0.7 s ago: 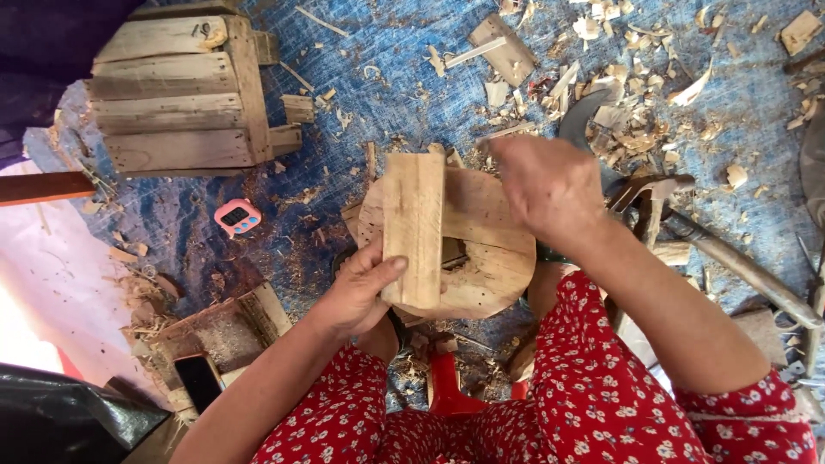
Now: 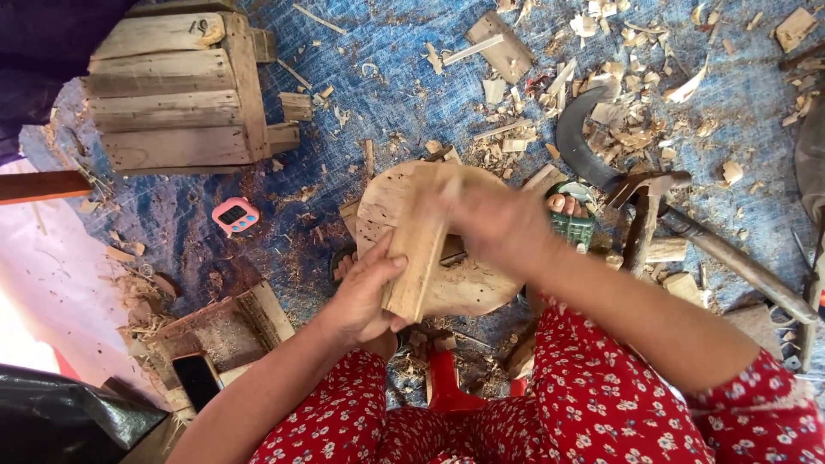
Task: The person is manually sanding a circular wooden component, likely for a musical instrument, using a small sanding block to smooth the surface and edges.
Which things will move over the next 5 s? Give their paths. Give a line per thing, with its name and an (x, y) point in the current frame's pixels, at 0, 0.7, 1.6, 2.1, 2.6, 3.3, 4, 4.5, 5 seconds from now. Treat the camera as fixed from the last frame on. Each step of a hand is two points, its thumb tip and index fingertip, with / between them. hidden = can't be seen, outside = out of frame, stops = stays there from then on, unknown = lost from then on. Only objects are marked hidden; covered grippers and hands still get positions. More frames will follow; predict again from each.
rectangular wooden plank: (420, 242) (420, 255) (431, 225) (434, 215) (431, 211) (445, 199) (450, 206) (454, 201) (445, 211)
small piece of sandpaper: (447, 188) (457, 179) (465, 175) (469, 174) (473, 172) hidden hidden (420, 213) (464, 194)
left hand: (402, 255)/(407, 222) (401, 255)/(436, 233) (424, 281)/(434, 245) (421, 280)/(426, 252) (422, 252)/(407, 201) (420, 260)/(415, 205) (433, 263)/(426, 202) (433, 255)/(429, 204) (412, 238)/(413, 211)
right hand: (448, 220)/(421, 208) (482, 167)/(448, 162) (453, 208)/(421, 181) (443, 221)/(402, 200) (470, 180)/(448, 156) (433, 232)/(408, 193) (458, 196)/(466, 201) (460, 211)/(468, 229) (497, 182)/(498, 182)

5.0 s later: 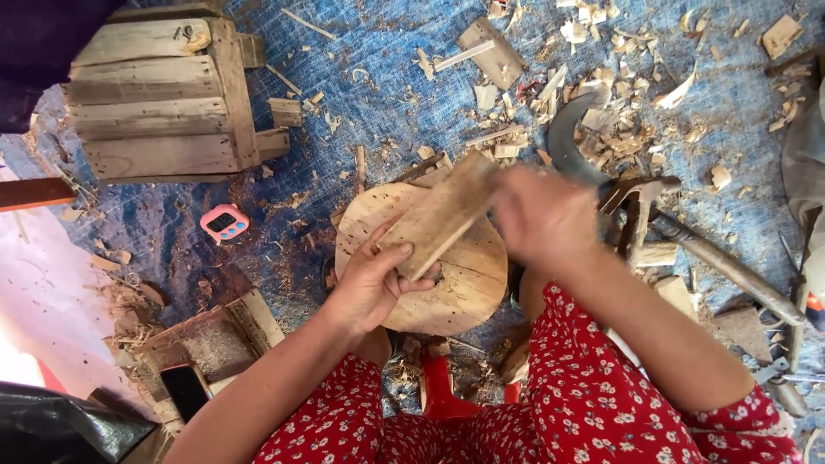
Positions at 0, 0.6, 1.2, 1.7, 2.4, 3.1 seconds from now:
rectangular wooden plank: (440, 217) (448, 213) (450, 223) (450, 251) (427, 239) (431, 229)
small piece of sandpaper: (459, 200) (524, 172) (419, 242) (468, 174) (469, 178) (461, 196)
left hand: (407, 244)/(408, 216) (412, 247)/(412, 211) (425, 277)/(457, 267) (429, 310)/(459, 263) (400, 290)/(439, 251) (410, 261)/(433, 241)
right hand: (491, 188)/(492, 188) (538, 170)/(517, 146) (431, 258)/(404, 242) (462, 191)/(462, 191) (478, 210)/(449, 182) (472, 202)/(454, 184)

